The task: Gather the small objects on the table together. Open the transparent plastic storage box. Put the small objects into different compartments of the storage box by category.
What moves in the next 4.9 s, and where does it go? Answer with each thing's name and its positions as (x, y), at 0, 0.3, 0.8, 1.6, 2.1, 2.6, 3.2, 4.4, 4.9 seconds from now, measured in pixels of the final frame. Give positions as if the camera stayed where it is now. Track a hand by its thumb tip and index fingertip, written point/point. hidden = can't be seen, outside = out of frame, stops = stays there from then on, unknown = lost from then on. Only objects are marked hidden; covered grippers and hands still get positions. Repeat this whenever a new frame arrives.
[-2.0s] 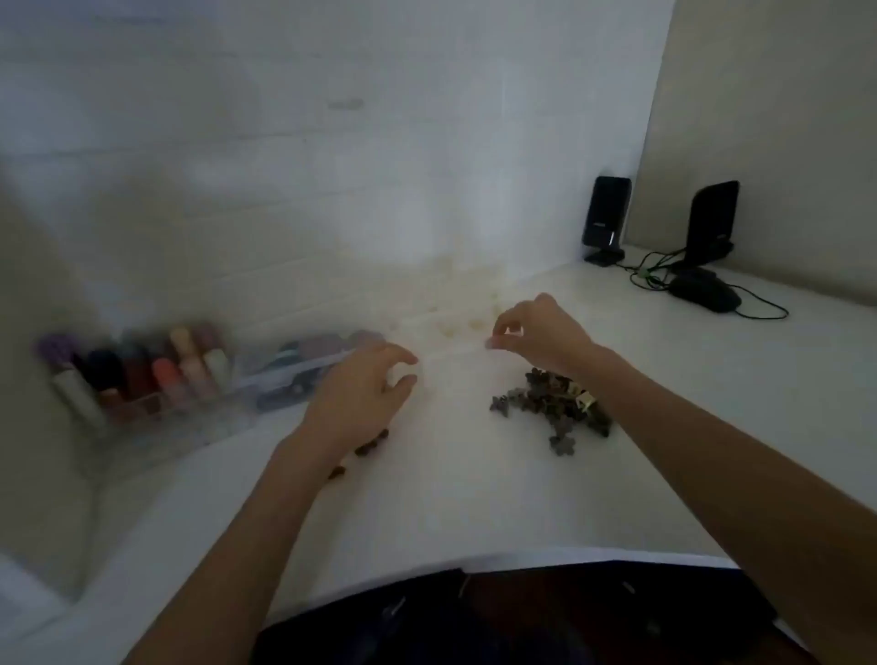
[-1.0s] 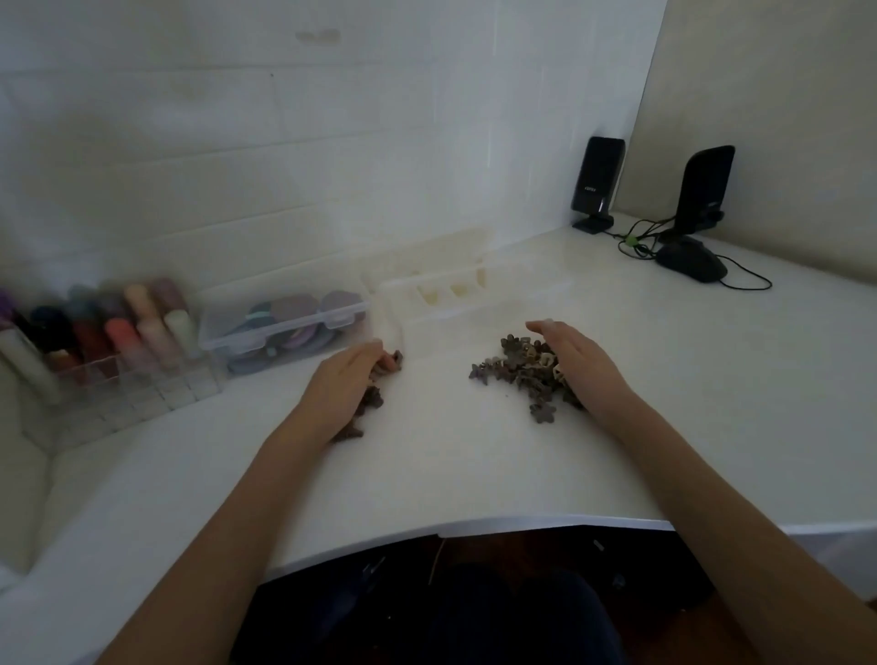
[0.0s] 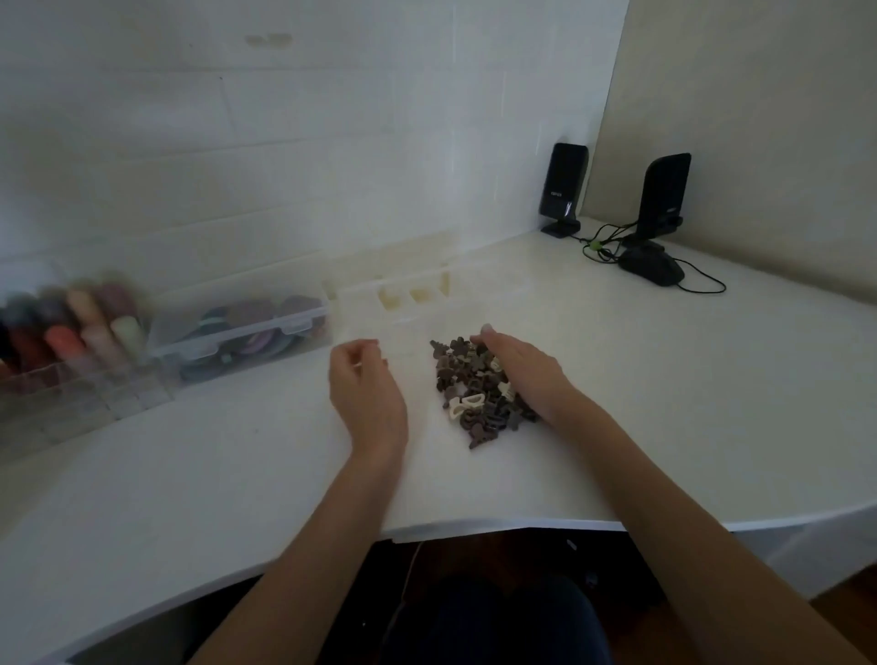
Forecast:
transparent storage box with yellow handle: (414, 298) (414, 298) (432, 293) (346, 296) (342, 290) (342, 288) (326, 277) (366, 284) (364, 283)
pile of small hair clips: (480, 389) (473, 388) (449, 388) (422, 389) stops
small dark brown hair clip: hidden hidden hidden hidden hidden hidden (418, 344) (449, 284) (425, 296)
cream half-moon hair clip: (456, 409) (449, 407) (432, 408) (421, 411) stops
cream half-moon hair clip: (474, 400) (464, 400) (450, 404) (438, 409) stops
left hand: (365, 347)/(377, 341) (323, 310)/(324, 329) (354, 284)/(366, 299) (251, 309)/(259, 303) (237, 299)/(247, 319) (237, 299)/(248, 319) (219, 299)/(237, 309) (260, 292)/(281, 292) (253, 287)/(276, 286)
right hand: (483, 325)/(471, 336) (462, 316)/(446, 330) (474, 320)/(445, 346) (479, 322)/(451, 354) (473, 369)/(447, 347) (475, 310)/(476, 303) (452, 350)/(439, 342) (471, 303)/(487, 302) (475, 306)/(467, 302)

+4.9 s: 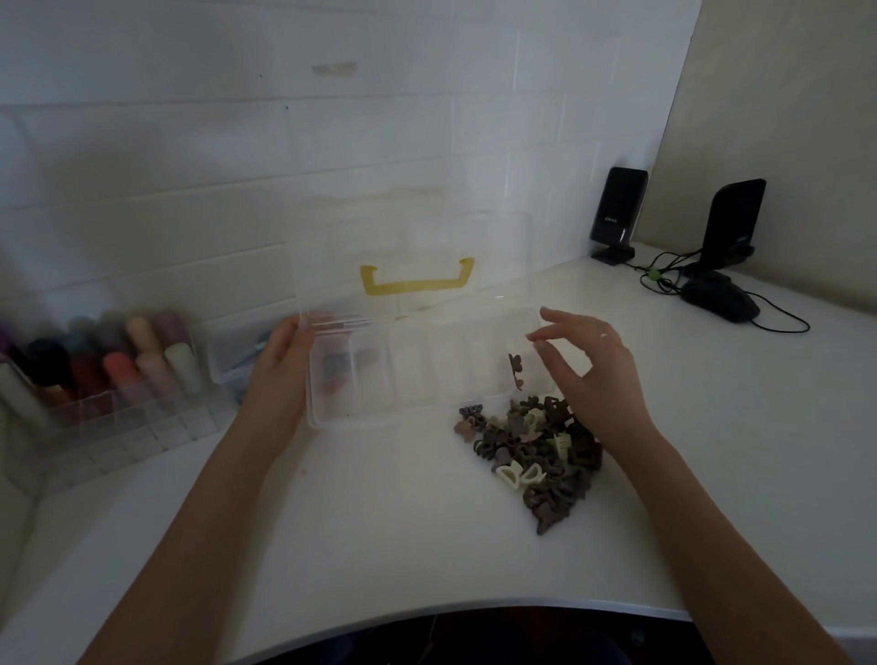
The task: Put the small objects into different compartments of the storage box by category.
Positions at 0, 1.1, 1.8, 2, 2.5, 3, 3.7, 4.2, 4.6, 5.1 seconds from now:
gray-brown butterfly hair clip: (471, 413) (456, 408) (484, 374) (482, 376) (477, 381) stops
dark gray hair clip: hidden hidden (473, 437) (473, 437) (475, 436) (477, 379) (447, 387) stops
pinkish tan butterfly hair clip: (463, 429) (463, 429) (463, 429) (463, 429) (463, 429) (463, 429) (440, 436) (442, 415) (451, 397) (527, 331)
left hand: (306, 318)/(329, 317) (298, 324)/(320, 327) (304, 324)/(326, 329) (304, 324)/(324, 330) (304, 323)/(325, 337) (305, 324)/(324, 337) (309, 324)/(331, 333) (307, 324)/(329, 338) (305, 323)/(326, 340) (293, 323)/(317, 327)
right hand: (539, 346)/(530, 341) (489, 423)/(434, 412) (481, 366)/(488, 330) (467, 404)/(472, 400) (475, 425)/(459, 425) (487, 378)/(476, 370) (447, 426)/(430, 420) (458, 416)/(453, 413) (463, 402)/(462, 396) (537, 335)/(536, 331)

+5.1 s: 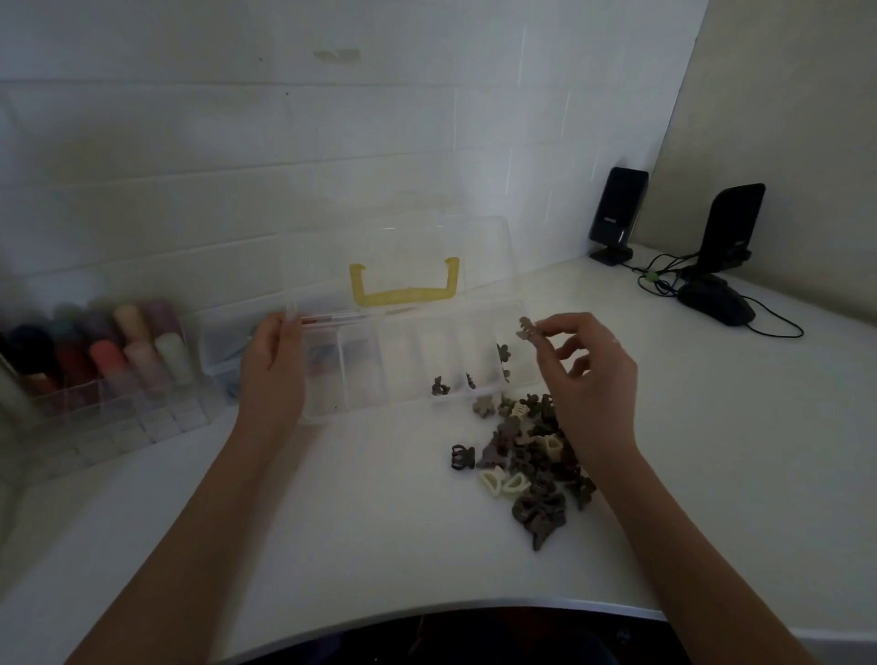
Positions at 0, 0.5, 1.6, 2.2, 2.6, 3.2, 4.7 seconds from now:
pinkish tan butterfly hair clip: (528, 329) (477, 370) stops
taupe flower hair clip: (484, 406) (483, 408) (520, 351) hidden hidden hidden hidden
black crown hair clip: (463, 457) (463, 457) (463, 457) (463, 457) (459, 447) (406, 369) (405, 393)
mauve butterfly hair clip: (491, 455) (491, 455) (491, 455) (491, 455) (491, 455) (491, 455) (470, 415)
right hand: (537, 334)/(536, 329) (484, 392)/(484, 384) (518, 355)/(524, 358) (503, 389)/(492, 385) (453, 451)/(443, 445) (416, 372)/(421, 363) (467, 405)/(468, 407)

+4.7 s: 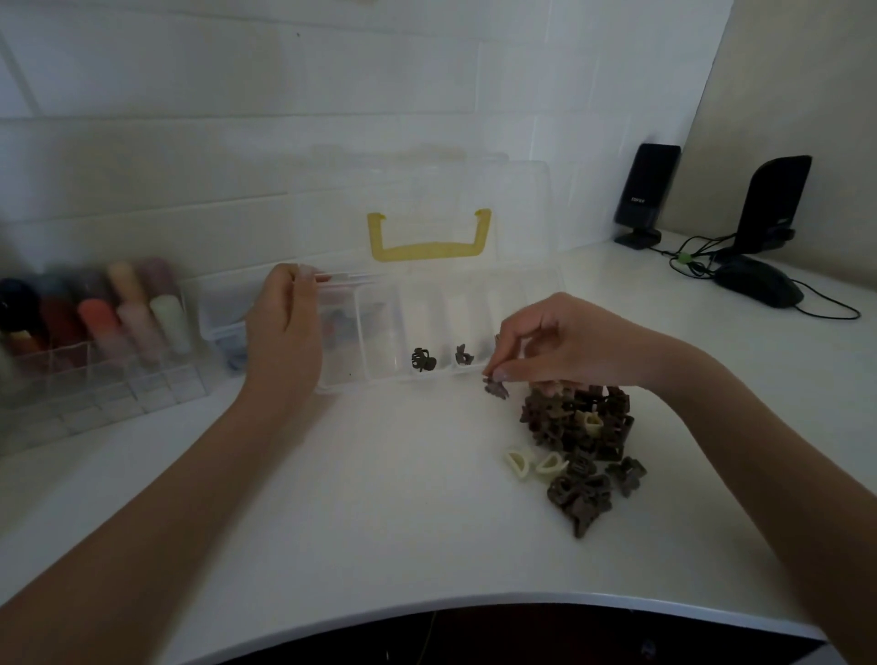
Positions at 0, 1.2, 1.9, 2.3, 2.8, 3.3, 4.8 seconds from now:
mauve butterfly hair clip: (496, 387) (505, 341) hidden hidden hidden hidden hidden
brown star hair clip: hidden (535, 406) (527, 412) (494, 364) (490, 309) (469, 356) (469, 356)
cream half-moon hair clip: (517, 463) (517, 463) (517, 463) (517, 463) (517, 463) (517, 463) (415, 412)
right hand: (494, 373)/(495, 376) (499, 307)/(504, 308) (506, 405)/(513, 410) (491, 345)/(484, 364) (497, 308)/(492, 303) (482, 374)/(487, 368) (417, 421)/(394, 403)

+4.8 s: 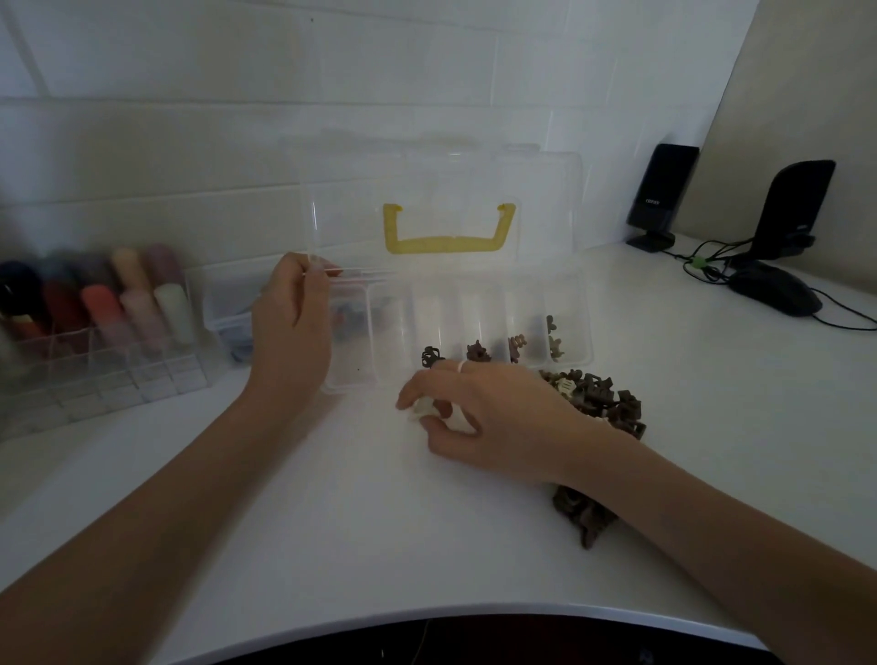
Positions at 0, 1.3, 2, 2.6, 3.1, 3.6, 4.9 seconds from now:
pile of small hair clips: (596, 425) (596, 425) (596, 425) (579, 444) (576, 434) (546, 414) (538, 446)
cream half-moon hair clip: (421, 411) (388, 366) stops
cream half-moon hair clip: hidden (541, 461) (422, 331) (396, 361) stops
right hand: (423, 420)/(399, 402) (525, 468)/(541, 449) (420, 339)/(430, 319) (528, 434)/(503, 378) (558, 524)/(573, 354) (529, 430)/(566, 341) (416, 348)/(433, 335)

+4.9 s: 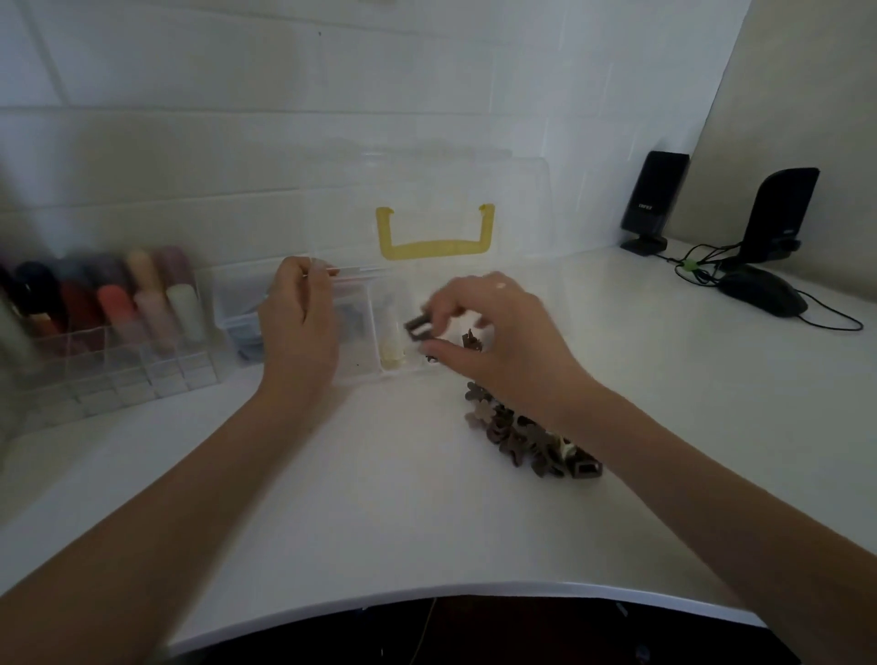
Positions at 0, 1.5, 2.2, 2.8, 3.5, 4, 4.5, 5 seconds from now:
brown rectangular hair clip: (418, 326) (355, 361) stops
brown flower hair clip: (478, 394) (483, 396) (539, 322) hidden hidden hidden hidden hidden
cream flower hair clip: hidden hidden (523, 373) (522, 374) (530, 318) (546, 304) (547, 325) (547, 325)
right hand: (419, 344)/(435, 332) (483, 392)/(466, 390) (539, 308)/(547, 304) (519, 369)/(508, 361) (530, 322)/(537, 310) (548, 308)/(556, 295) (513, 369)/(500, 364) (532, 359)/(528, 345)

